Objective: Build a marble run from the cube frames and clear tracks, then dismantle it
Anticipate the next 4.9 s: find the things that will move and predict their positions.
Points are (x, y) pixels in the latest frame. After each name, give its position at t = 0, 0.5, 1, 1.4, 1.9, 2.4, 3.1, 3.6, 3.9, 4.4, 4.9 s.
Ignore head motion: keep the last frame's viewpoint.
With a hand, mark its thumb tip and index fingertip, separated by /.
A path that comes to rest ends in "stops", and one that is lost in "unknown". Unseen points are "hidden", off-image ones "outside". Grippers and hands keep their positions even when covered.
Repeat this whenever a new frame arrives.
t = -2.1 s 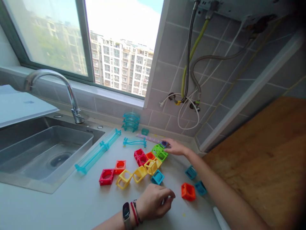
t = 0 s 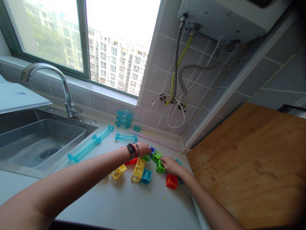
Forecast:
green cube frame: (146, 157) (147, 145) (121, 147) (115, 148) (121, 146) (127, 145) stops
green cube frame: hidden (152, 149) (146, 159) (126, 154) (130, 150) stops
clear blue straight track: (84, 149) (84, 149) (84, 149) (84, 149) (84, 149) (84, 149) (84, 149) (84, 149) (84, 149) (86, 149) (98, 170)
clear blue straight track: (86, 151) (86, 151) (86, 151) (86, 151) (86, 151) (86, 151) (86, 151) (86, 151) (86, 151) (87, 152) (96, 171)
left hand: (143, 154)/(149, 154) (143, 145)/(152, 141) (119, 146)/(127, 141) (113, 150)/(121, 141) (118, 158)/(123, 153) (127, 212)/(133, 212) (109, 176)/(108, 160) (95, 157)/(92, 145) (85, 149)/(78, 138) (94, 145)/(93, 137) (108, 160)/(105, 148)
right hand: (162, 163)/(160, 166) (151, 153)/(153, 142) (146, 163)/(144, 155) (125, 160)/(124, 148) (156, 153)/(156, 149) (167, 182)/(165, 176) (164, 203)/(160, 205) (163, 201)/(158, 202) (161, 201)/(158, 203) (162, 201)/(158, 200) (159, 204)/(154, 200)

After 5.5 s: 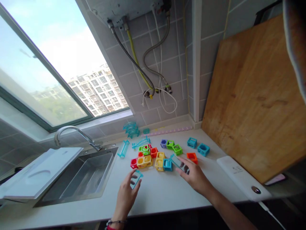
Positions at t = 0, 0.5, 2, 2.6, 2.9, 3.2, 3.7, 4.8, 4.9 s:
clear blue straight track: (179, 164) (176, 165) (179, 171) stops
clear blue straight track: (136, 181) (137, 180) (151, 157) (153, 159) stops
clear blue straight track: (123, 149) (123, 149) (123, 149) (125, 149) (127, 154) (171, 186) (174, 152) (172, 142) (172, 142)
clear blue straight track: (124, 150) (124, 150) (124, 150) (126, 150) (127, 156) (165, 186) (154, 184) (133, 156) (133, 157)
left hand: (141, 180)/(137, 171) (140, 180)/(141, 170) (150, 148)/(151, 145) (125, 149)/(122, 148) (130, 159)/(127, 156) (167, 190)/(164, 185) (157, 187)/(156, 183) (133, 157)/(129, 153) (134, 156)/(131, 153)
right hand: (177, 169)/(175, 159) (173, 166)/(167, 158) (180, 184)/(176, 185) (179, 180)/(177, 184) (179, 182)/(177, 185) (174, 198)/(170, 180) (174, 158)/(176, 151) (192, 183)/(191, 182) (192, 184)/(191, 183)

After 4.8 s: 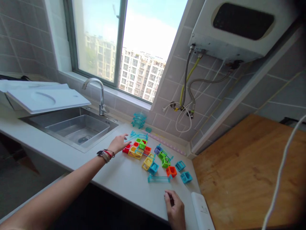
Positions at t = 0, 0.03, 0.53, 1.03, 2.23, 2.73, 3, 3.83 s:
clear blue curved track: (140, 134) (140, 134) (140, 134) (141, 134) (166, 167) stops
left hand: (132, 141)/(129, 136) (133, 141)/(131, 136) (129, 133)/(130, 131) (135, 137)/(136, 133) (166, 171)/(165, 163) (152, 143)/(152, 142) (137, 128)/(136, 127) (139, 131)/(137, 131)

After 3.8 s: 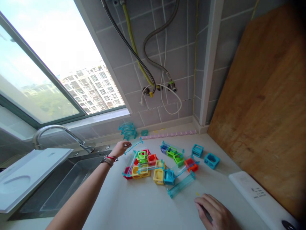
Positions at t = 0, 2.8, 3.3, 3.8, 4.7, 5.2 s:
clear blue curved track: (133, 146) (156, 154) stops
clear blue curved track: (127, 126) (129, 132) (137, 149) (190, 208) (206, 150) (206, 150)
clear blue curved track: (127, 128) (130, 135) (136, 153) (139, 169) (145, 201) (175, 221)
left hand: (132, 145)/(132, 146) (126, 130)/(127, 130) (135, 159)/(132, 161) unknown

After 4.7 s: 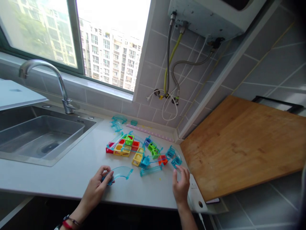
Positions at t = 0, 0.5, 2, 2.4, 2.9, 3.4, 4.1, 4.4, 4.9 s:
clear blue curved track: (120, 172) (143, 187) (133, 168) (128, 169) stops
clear blue curved track: (116, 125) (116, 125) (116, 125) (116, 125) (116, 125) (116, 127) (135, 206) (158, 200) (173, 178)
clear blue curved track: (116, 127) (116, 127) (116, 127) (116, 127) (116, 127) (116, 130) (127, 204) (119, 192) (102, 163)
left hand: (114, 172)/(111, 173) (137, 186)/(134, 191) (139, 160)/(135, 158) (129, 151)/(126, 158) (122, 126)/(118, 125) (122, 126)/(116, 121) (133, 200)/(134, 198) (120, 191)/(126, 195) (100, 166)/(100, 162)
right hand: (176, 170)/(176, 166) (149, 196)/(151, 182) (129, 195)/(125, 195) (129, 196)/(124, 197) (153, 186)/(149, 188) (152, 185)/(148, 189) (136, 205)/(135, 197) (159, 192)/(158, 189) (171, 175)/(174, 171)

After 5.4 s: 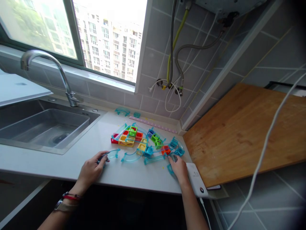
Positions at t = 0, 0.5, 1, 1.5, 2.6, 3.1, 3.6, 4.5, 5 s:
clear blue curved track: (172, 164) (171, 161) (176, 160) hidden (170, 157) stops
clear blue curved track: (110, 154) (111, 154) (111, 154) (111, 155) (108, 129) (111, 145) (113, 147) stops
clear blue curved track: (122, 111) (122, 111) (122, 111) (122, 111) (122, 111) (122, 111) (122, 111) (123, 110) (109, 133)
clear blue curved track: (122, 112) (122, 112) (122, 112) (122, 112) (122, 112) (122, 112) (122, 112) (123, 111) (107, 137)
left hand: (108, 157)/(108, 153) (108, 157)/(108, 153) (108, 157)/(108, 153) (108, 157)/(109, 154) (108, 130)/(107, 131) (113, 146)/(115, 146) (107, 143)/(107, 138) (120, 115)/(122, 114) (111, 136)/(105, 129)

